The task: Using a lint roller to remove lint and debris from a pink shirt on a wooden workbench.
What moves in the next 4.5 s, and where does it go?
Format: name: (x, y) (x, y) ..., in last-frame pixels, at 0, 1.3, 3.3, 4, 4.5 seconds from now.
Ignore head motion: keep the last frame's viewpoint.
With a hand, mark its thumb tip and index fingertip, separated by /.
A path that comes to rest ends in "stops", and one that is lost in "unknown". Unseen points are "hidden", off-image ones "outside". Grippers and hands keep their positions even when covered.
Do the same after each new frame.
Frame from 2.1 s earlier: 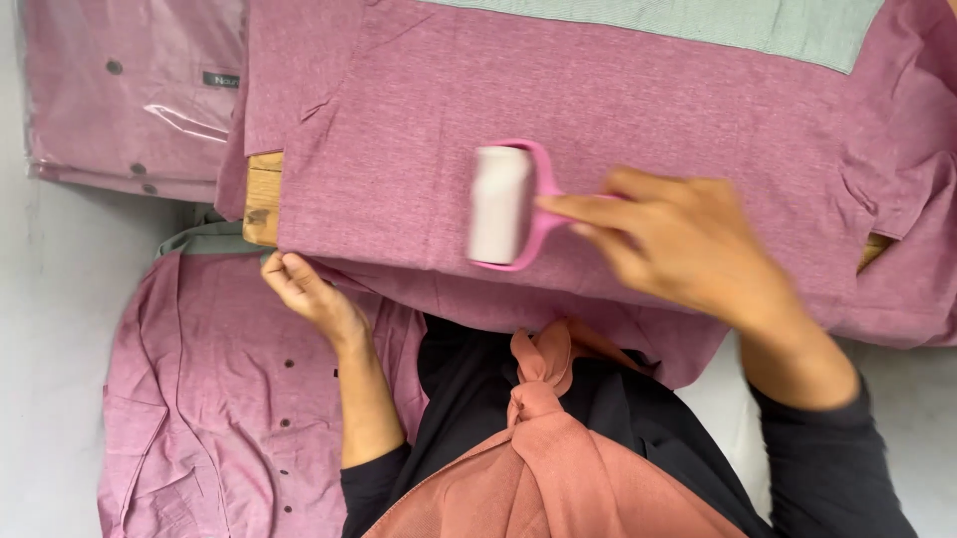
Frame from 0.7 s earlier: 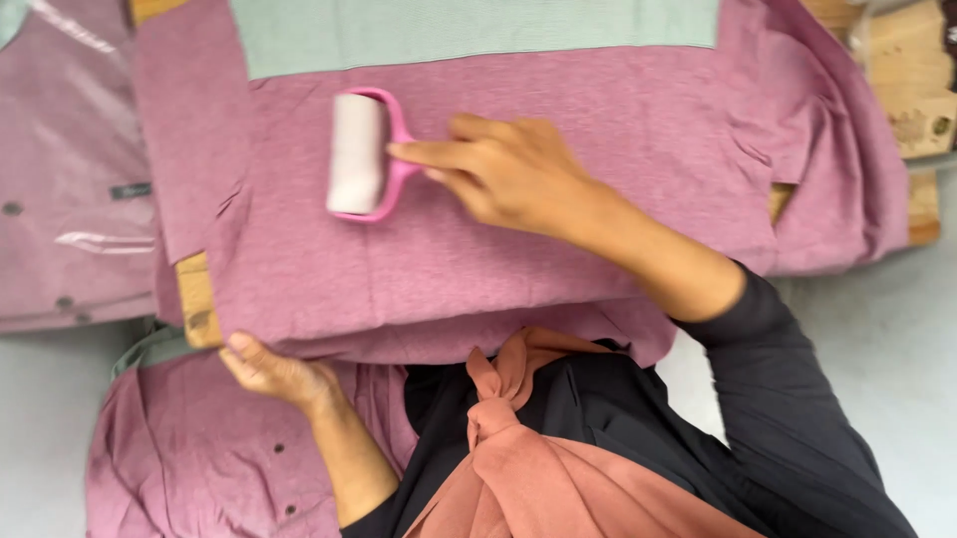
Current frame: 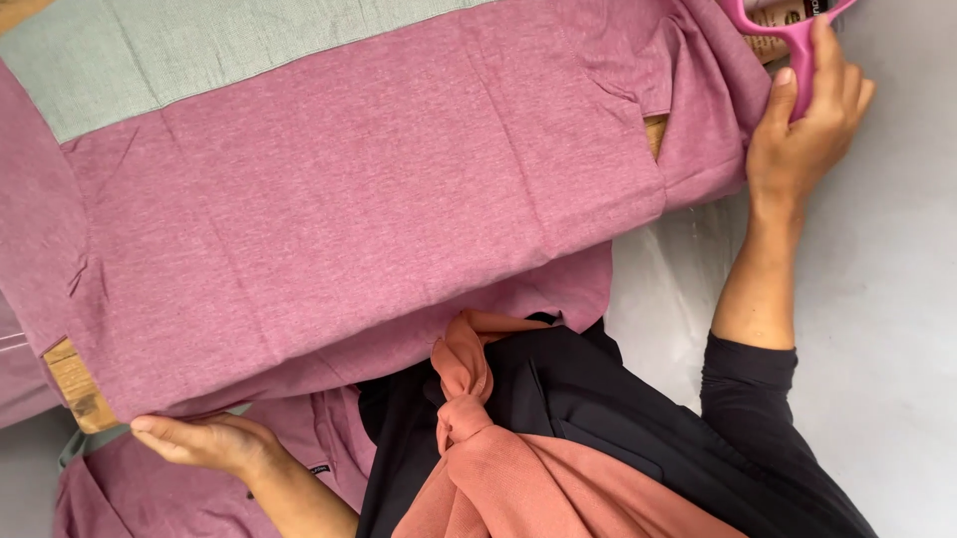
pink lint roller: (796, 30) (808, 18) outside outside outside
pink shirt with grey-green yoke: (374, 202) (372, 137) (360, 116) (368, 123) (374, 130)
left hand: (135, 426)/(123, 392) outside outside outside outside

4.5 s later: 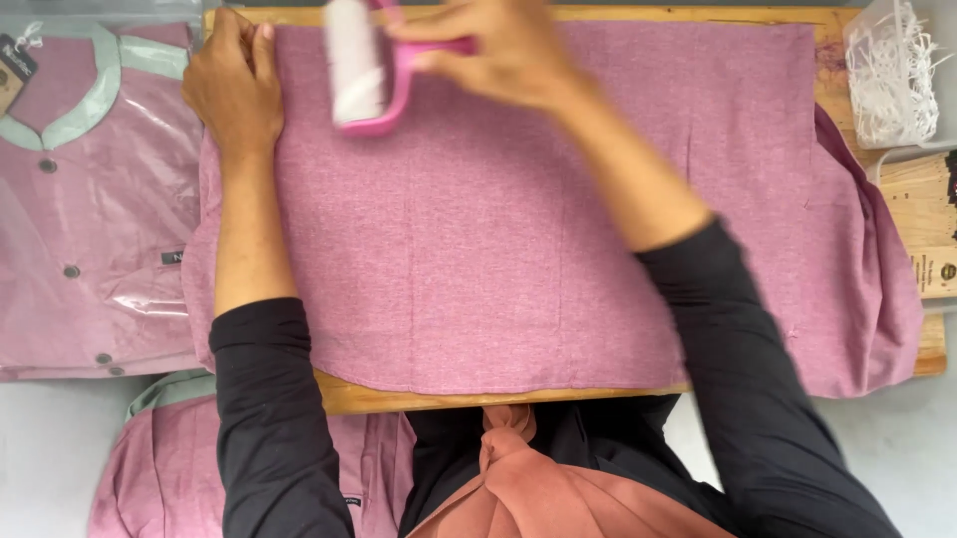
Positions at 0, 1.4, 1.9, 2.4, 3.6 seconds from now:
pink lint roller: (381, 60) hidden (683, 183) (735, 182) hidden
pink shirt with grey-green yoke: (538, 217) (511, 212) (510, 213) (505, 213) (494, 211)

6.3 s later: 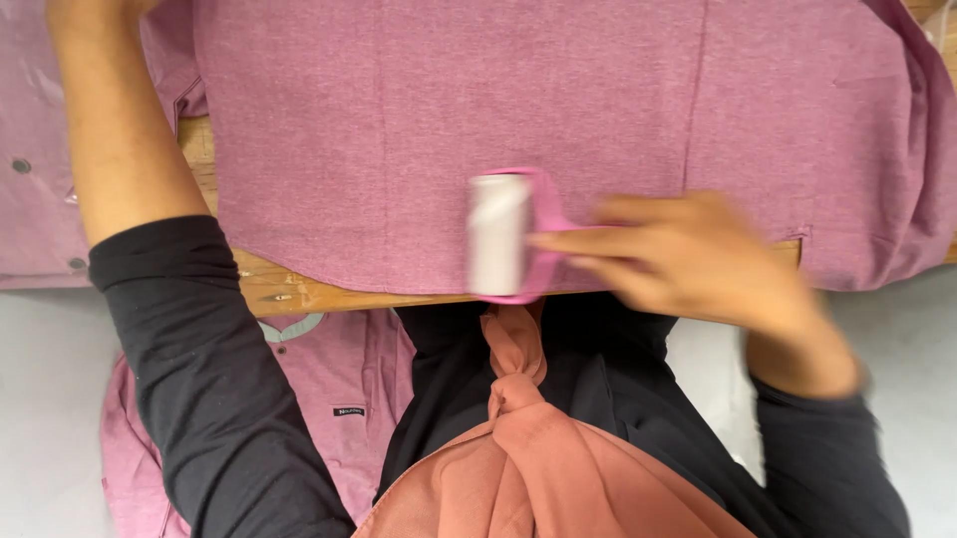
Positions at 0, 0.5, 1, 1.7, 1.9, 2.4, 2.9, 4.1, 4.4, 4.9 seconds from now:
pink lint roller: (520, 236) (462, 246) (580, 202) (704, 96) outside (576, 55) outside outside (704, 154) (720, 146)
pink shirt with grey-green yoke: hidden hidden hidden (523, 104) (528, 99) (529, 117) (526, 106) (526, 122) (520, 130) (531, 127)
right hand: (587, 258)/(537, 241) (527, 266)/(481, 253) (667, 223)/(617, 206) (770, 168)/(736, 105) (524, 14)/outside (624, 111)/(599, 52) outside outside (734, 213)/(722, 154) outside

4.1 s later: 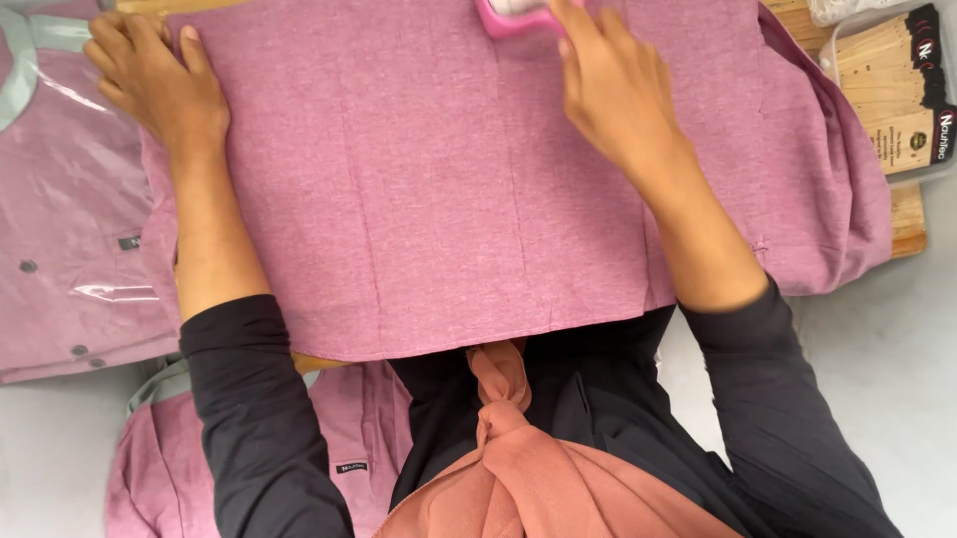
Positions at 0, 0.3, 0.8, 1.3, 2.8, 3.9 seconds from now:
pink lint roller: (526, 13) (661, 189) (674, 180) (686, 172) hidden hidden
left hand: (192, 35)/(172, 43) (198, 31)/(168, 7) (199, 30)/(176, 28) (197, 31)/(173, 31) (184, 22)/(152, 3) (188, 31)/(168, 41)
right hand: (573, 48)/(554, 5) (697, 239)/(677, 187) outside (724, 223)/(705, 172) (702, 18)/(695, 18) unknown

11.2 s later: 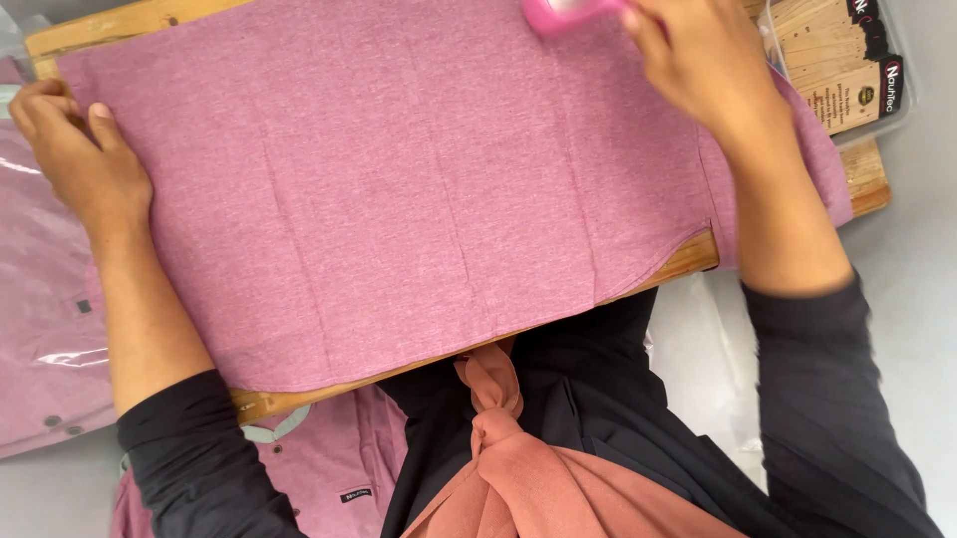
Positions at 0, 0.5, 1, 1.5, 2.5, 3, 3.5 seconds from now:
pink lint roller: (574, 12) (613, 26) (518, 113) (534, 106) (566, 93) (825, 205) (884, 41)
pink shirt with grey-green yoke: (426, 187) (423, 184) (431, 184) (433, 189) (438, 184) (428, 185) (475, 206)
left hand: (92, 117)/(74, 117) (89, 112)/(75, 117) (92, 120)/(75, 120) (98, 121)/(82, 125) (96, 119)/(79, 121) (79, 120)/(68, 133) (192, 334)/(203, 348)
right hand: (653, 43)/(624, 15) (680, 48)/(659, 20) (555, 152)/(531, 98) unknown

